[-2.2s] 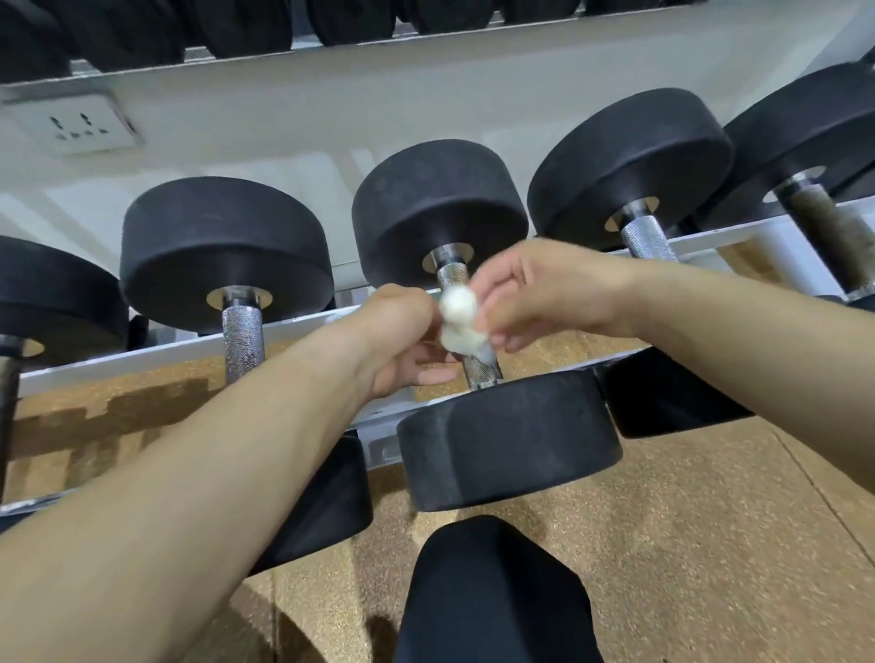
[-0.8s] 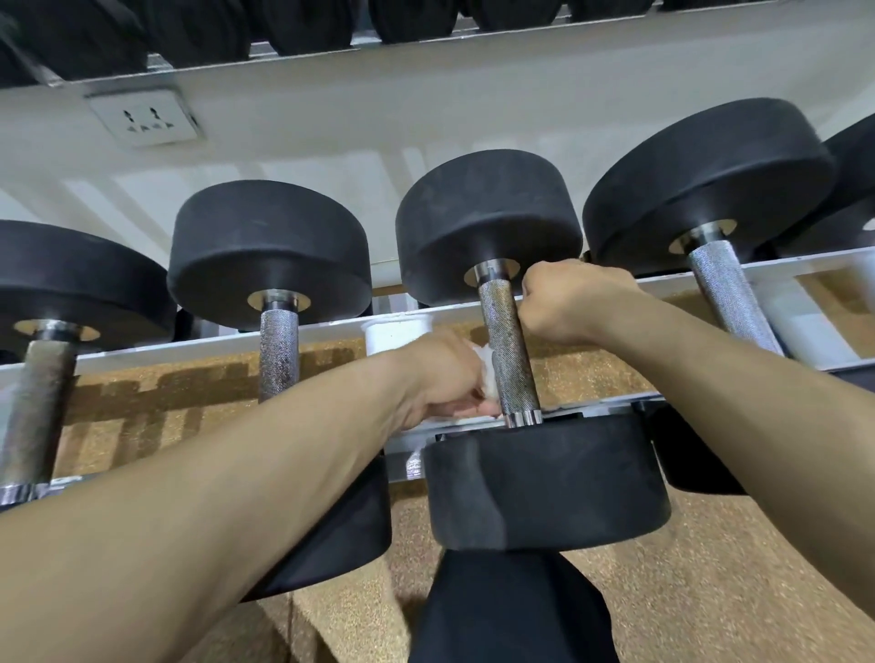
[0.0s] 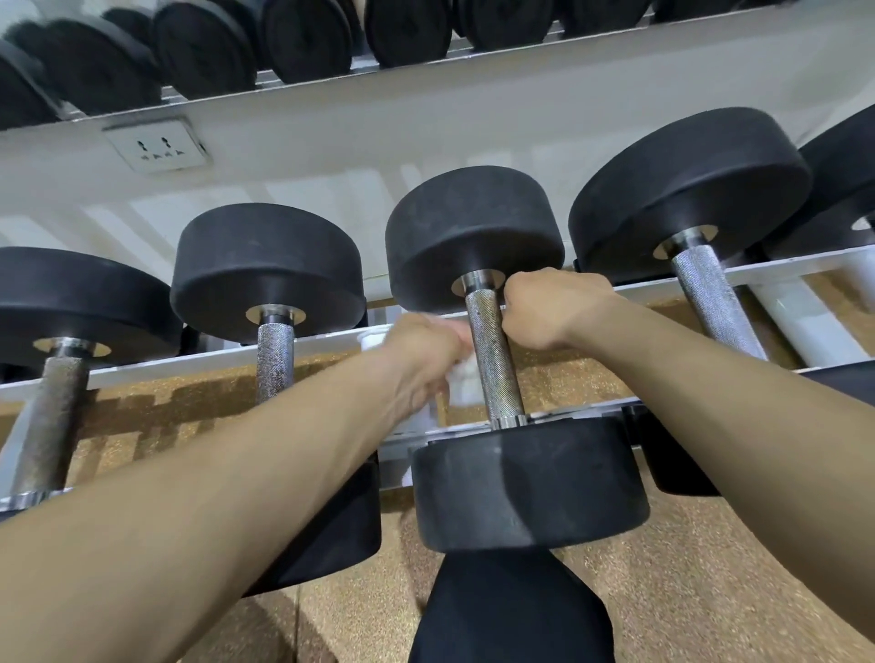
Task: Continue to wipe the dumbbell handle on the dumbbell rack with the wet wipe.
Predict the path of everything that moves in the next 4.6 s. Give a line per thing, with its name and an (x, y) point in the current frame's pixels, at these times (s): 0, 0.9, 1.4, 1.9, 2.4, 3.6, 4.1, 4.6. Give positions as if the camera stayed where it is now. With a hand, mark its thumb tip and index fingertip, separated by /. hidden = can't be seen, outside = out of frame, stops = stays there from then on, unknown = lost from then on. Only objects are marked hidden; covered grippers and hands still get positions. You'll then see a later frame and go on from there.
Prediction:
white wet wipe: (465, 379) (491, 416) (526, 314) (510, 316) hidden (507, 311) (484, 285) (482, 350)
left hand: (452, 368)/(480, 351) (455, 408)/(479, 415) (504, 297)/(511, 292) (434, 330)/(457, 317) (431, 330)/(454, 317) (422, 340)/(448, 322) (438, 359)/(449, 342) (490, 380)/(490, 341)
right hand: (511, 308)/(510, 317) (517, 309)/(514, 322) (512, 287)/(498, 314) (519, 321)/(497, 320) (514, 338)/(476, 325) (519, 309)/(504, 308) (495, 293)/(492, 291) (493, 385)/(479, 390)

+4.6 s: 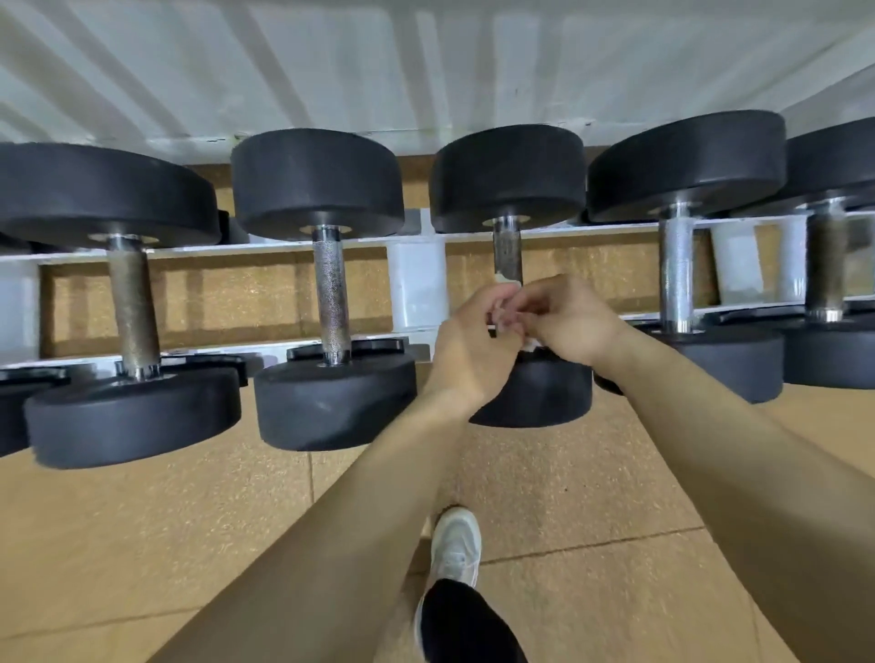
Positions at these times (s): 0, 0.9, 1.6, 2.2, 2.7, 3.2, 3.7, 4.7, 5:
white wet wipe: (509, 294) (481, 289) (511, 267) (541, 246) (525, 248) (511, 325) (551, 313) outside (870, 289)
left hand: (515, 322)/(517, 288) (474, 321)/(488, 331) (494, 261)/(506, 259) (535, 241)/(517, 246) (511, 260)/(500, 267) (494, 334)/(499, 337) (545, 318)/(541, 318) outside (834, 320)/outside
right hand: (511, 319)/(501, 322) (554, 297)/(536, 294) (552, 295)/(534, 298) (547, 298)/(533, 299) (546, 299)/(534, 301) (552, 298)/(533, 302) (578, 279)/(537, 286) outside outside/(869, 206)

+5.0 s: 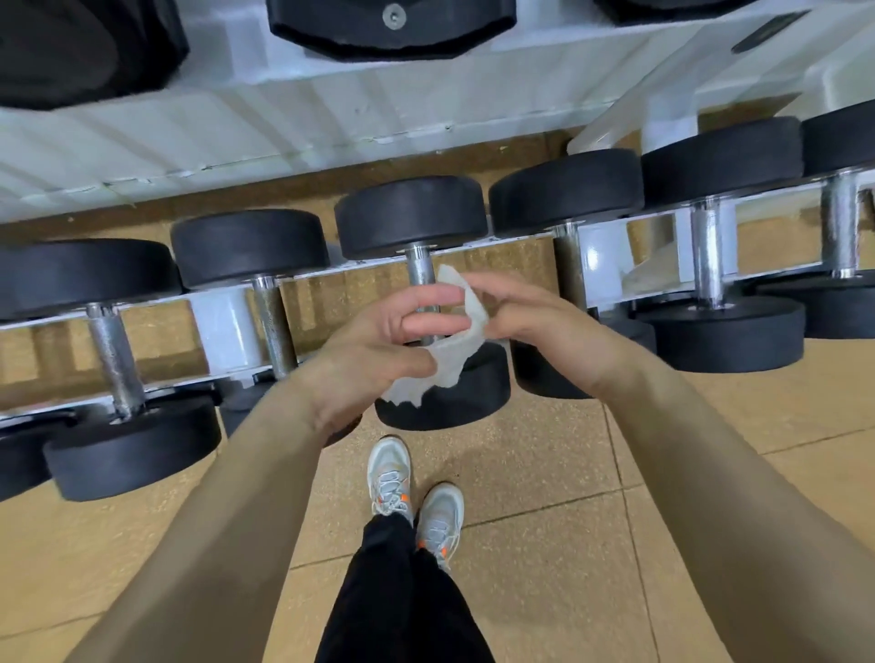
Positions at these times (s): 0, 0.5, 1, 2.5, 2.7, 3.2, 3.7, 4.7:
white wet wipe: (448, 350) (424, 318) (422, 283) (415, 284) (419, 278) (457, 293) (427, 311) (414, 320)
left hand: (424, 377)/(462, 307) (385, 297)/(381, 289) (359, 289)/(351, 274) (373, 309)/(378, 303) (373, 307)/(378, 301) (407, 298)/(409, 294) (422, 309)/(429, 318) (412, 322)/(423, 313)
right hand: (476, 328)/(433, 284) (449, 313)/(483, 307) (477, 269)/(496, 258) (397, 302)/(403, 303) (410, 279)/(414, 285) (470, 286)/(457, 293) (444, 309)/(442, 307) (427, 255)/(414, 285)

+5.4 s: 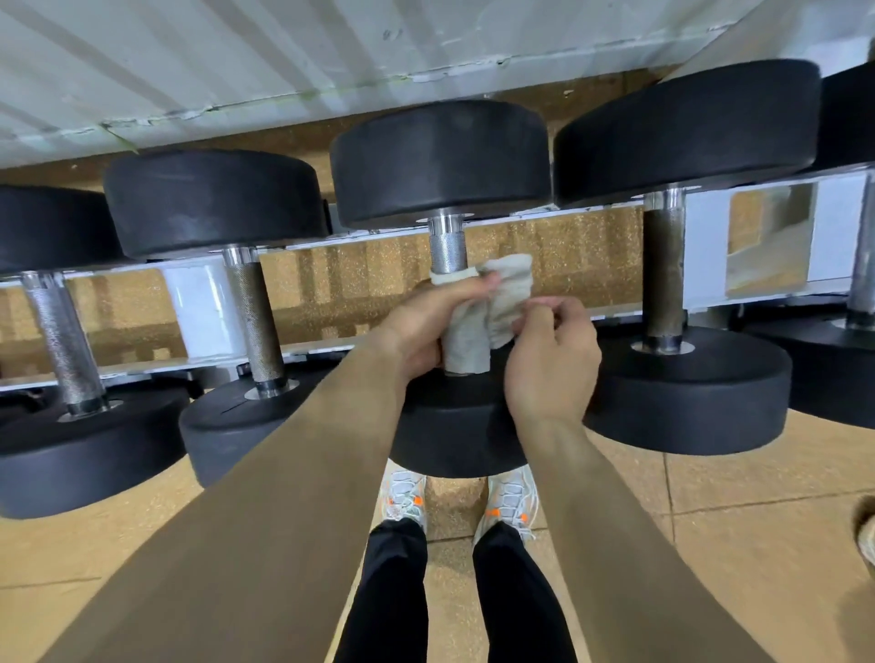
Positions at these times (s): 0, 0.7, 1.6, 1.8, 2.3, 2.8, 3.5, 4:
white wet wipe: (483, 309) (471, 289) (429, 303) (476, 297) (470, 290) (466, 305) (461, 282) (457, 295)
left hand: (507, 290)/(507, 289) (507, 271)/(476, 279) (428, 320)/(437, 304) (450, 330)/(438, 312) (508, 272)/(492, 273) (506, 299)/(477, 301) (503, 286)/(471, 282) (496, 300)/(483, 300)
right hand: (544, 309)/(527, 307) (544, 315)/(519, 315) (539, 311)/(518, 317) stops

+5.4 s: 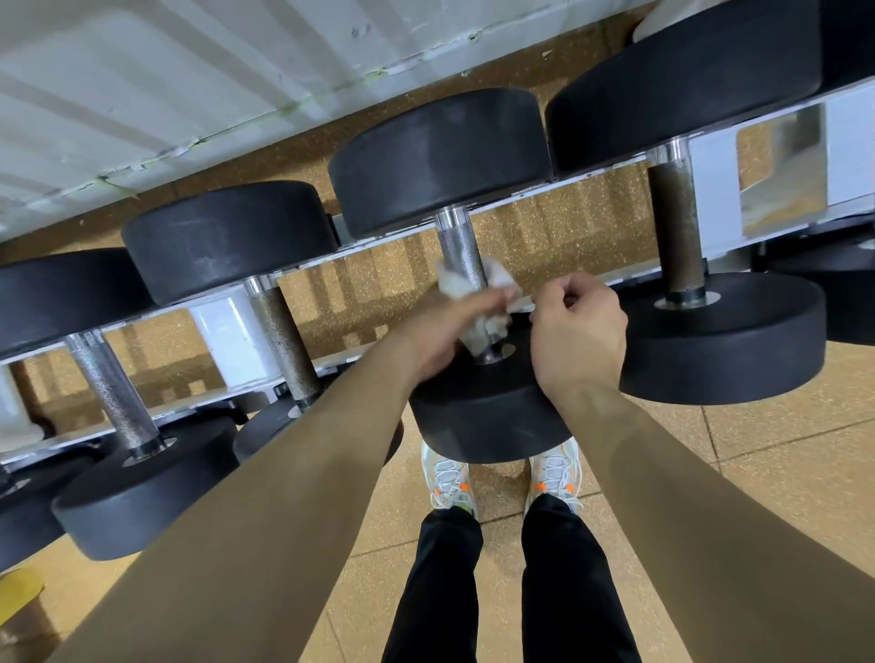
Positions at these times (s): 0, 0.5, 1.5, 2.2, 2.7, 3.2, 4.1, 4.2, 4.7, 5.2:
white wet wipe: (477, 303) (484, 292) (502, 298) (454, 317) (481, 284) (477, 280) (456, 303) (473, 293) (479, 304) (458, 245)
left hand: (516, 293)/(507, 289) (532, 342)/(532, 333) (522, 257)/(502, 267) (462, 298)/(437, 271) (522, 288)/(490, 291) (517, 264)/(476, 270) (486, 295)/(450, 307) (493, 255)/(448, 273) (510, 313)/(456, 317) (435, 236)/(426, 250)

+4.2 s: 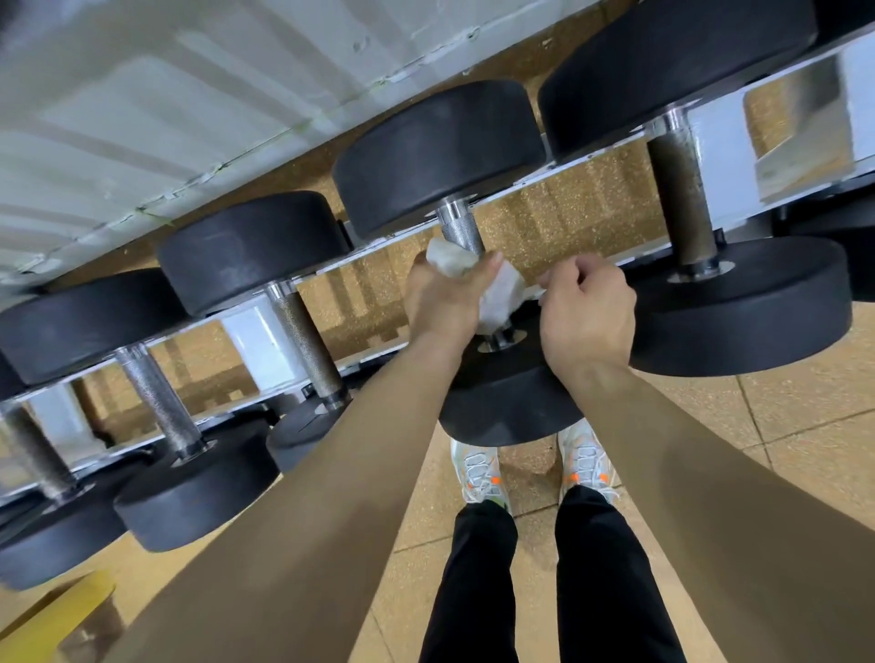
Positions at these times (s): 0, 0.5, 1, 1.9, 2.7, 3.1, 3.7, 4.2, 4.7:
white wet wipe: (480, 283) (486, 293) (460, 237) (457, 252) (750, 306) (707, 198) (646, 178) (660, 184) (657, 181)
left hand: (495, 244)/(455, 266) (516, 299)/(466, 308) (437, 230)/(430, 244) (455, 253)/(447, 254) (796, 299)/(726, 279) (668, 186)/(631, 172) (613, 233)/(607, 213) (618, 229)/(614, 216) (625, 222)/(628, 214)
right hand: (570, 265)/(544, 277) (570, 266)/(543, 278) (571, 264)/(543, 281) (566, 270)/(542, 285) (794, 224)/(784, 260) (779, 138)/(749, 144) (645, 162)/(664, 151) (629, 170)/(623, 186) (620, 149)/(607, 171)

